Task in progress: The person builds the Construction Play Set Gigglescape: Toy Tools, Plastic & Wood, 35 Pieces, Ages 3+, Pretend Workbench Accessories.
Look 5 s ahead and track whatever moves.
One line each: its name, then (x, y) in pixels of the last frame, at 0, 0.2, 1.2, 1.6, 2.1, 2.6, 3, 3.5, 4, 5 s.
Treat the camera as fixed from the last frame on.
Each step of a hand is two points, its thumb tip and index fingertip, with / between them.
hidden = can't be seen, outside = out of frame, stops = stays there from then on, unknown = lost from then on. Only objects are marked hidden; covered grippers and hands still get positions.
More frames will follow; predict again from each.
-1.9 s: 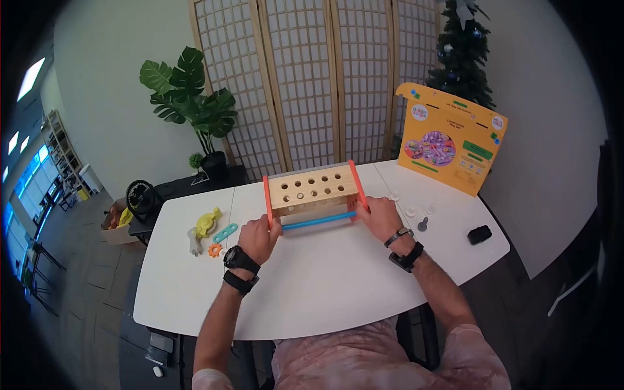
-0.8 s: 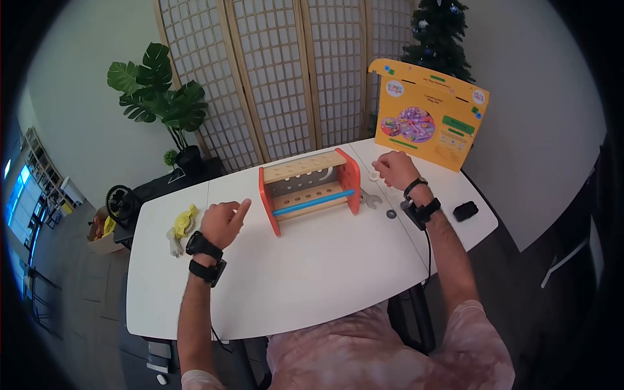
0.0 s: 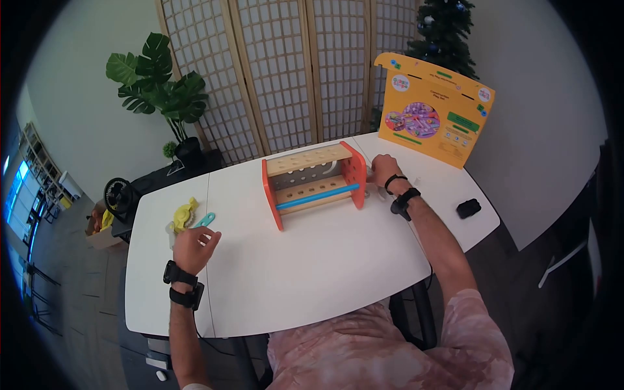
gray toy wrench: (375, 177) (378, 169) (379, 177) (400, 157) (403, 175) (358, 204) (340, 225) (311, 261) (311, 260) (377, 217)
white toy nut: (202, 247) (202, 247) (202, 247) (202, 247) (201, 245) (240, 263) (257, 261) (284, 255) (292, 259) (380, 186)
left hand: (218, 234)/(213, 237) (213, 236)/(209, 238) (212, 241)/(207, 245) (184, 243)/(182, 243) (204, 248)/(205, 240) (245, 265)/(241, 257) (261, 265)/(258, 254) (275, 255)/(284, 245) (280, 258)/(292, 250) (358, 202)/(357, 206)
right hand: (368, 178)/(376, 170) (371, 169)/(380, 158) (380, 168)/(383, 172) (410, 155)/(413, 154) (410, 179)/(400, 178) (368, 214)/(358, 206) (349, 238)/(343, 225) (326, 267)/(317, 254) (327, 264)/(317, 251) (385, 229)/(365, 217)

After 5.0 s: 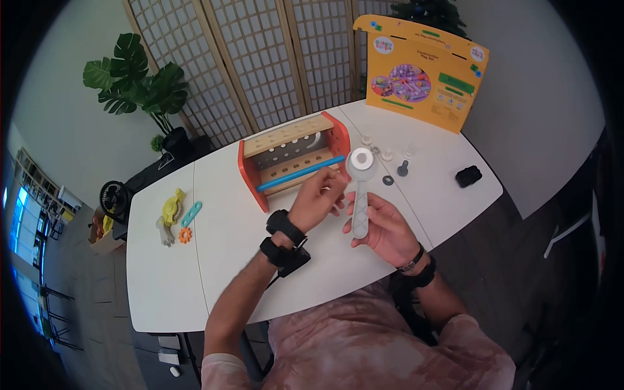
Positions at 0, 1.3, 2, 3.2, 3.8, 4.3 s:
gray toy wrench: (361, 193) (433, 161) (399, 172) (285, 217) (283, 210) (277, 199)
white toy nut: (362, 158) (442, 127) (404, 138) (276, 197) (275, 194) (268, 177)
white toy bolt: (387, 155) hidden (358, 203) (245, 189) (250, 177) (249, 177)
left hand: (341, 177)/(341, 180) (372, 171)/(376, 166) (363, 208)/(357, 195) (241, 193)/(239, 182) (245, 180)/(246, 173) (246, 179)/(249, 173)
right hand: (371, 206)/(348, 193) (437, 174)/(419, 156) (407, 185)/(387, 168) (290, 223)/(288, 215) (288, 211)/(286, 203) (280, 202)/(278, 196)

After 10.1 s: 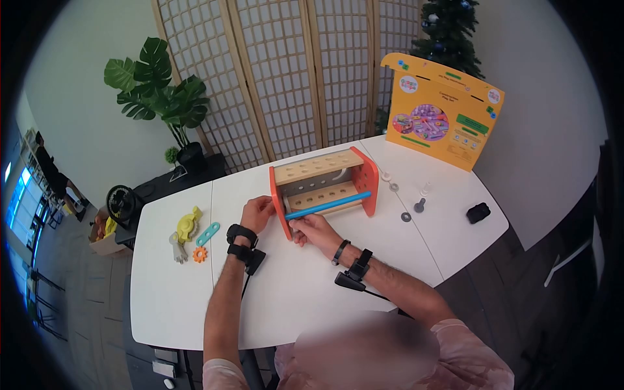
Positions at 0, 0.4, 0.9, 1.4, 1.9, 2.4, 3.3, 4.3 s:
wooden toy workbench with red sides: (324, 189) (324, 189) (312, 191) (305, 192) stops
gray toy wrench: (290, 211) (289, 210) (283, 215) (304, 248) (297, 252) (292, 259) (312, 265) hidden
dark gray toy nut: (406, 216) (406, 216) (406, 216) (406, 216) (406, 216) (403, 209) (338, 250) hidden
left hand: (273, 201)/(276, 198) (273, 202)/(273, 198) (265, 209)/(267, 202) (232, 191)/(234, 188) (305, 261)/(307, 250) (295, 266)/(291, 256) (309, 273)/(309, 258) (312, 273)/(309, 259)
right hand: (292, 220)/(290, 223) (292, 220)/(289, 223) (289, 227)/(285, 228) (322, 259)/(313, 258) (319, 269)/(307, 263) (402, 218)/(398, 215) (343, 246)/(340, 244) (340, 247)/(332, 246)

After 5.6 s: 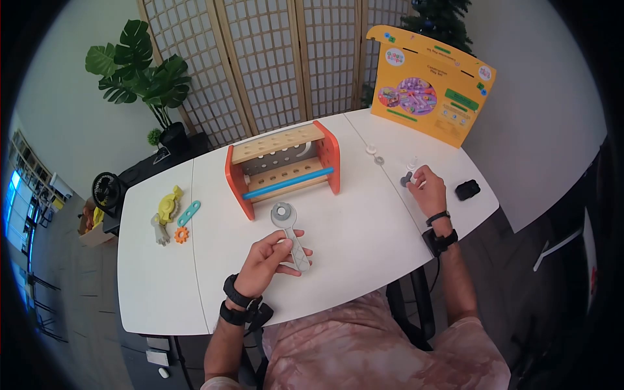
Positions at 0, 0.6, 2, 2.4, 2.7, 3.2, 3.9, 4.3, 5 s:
gray toy wrench: (292, 237) (296, 195) (299, 164) stops
dark gray toy nut: (282, 211) (287, 172) hidden hidden hidden hidden hidden hidden hidden
dark gray toy bolt: (407, 179) (406, 166) (285, 124) (284, 127) (284, 128) (284, 132) hidden hidden hidden
left hand: (288, 238)/(301, 231) (296, 198)/(305, 194) (298, 161)/(303, 163) (299, 162)/(304, 165) (298, 161)/(303, 164) (297, 159)/(303, 161) stops
right hand: (410, 181)/(416, 177) (404, 165)/(403, 157) (287, 123)/(281, 114) (288, 127)/(279, 117) (287, 127)/(279, 118) (290, 130)/(281, 127) (280, 134)/(294, 127) (277, 130)/(291, 128) (277, 130)/(296, 127)

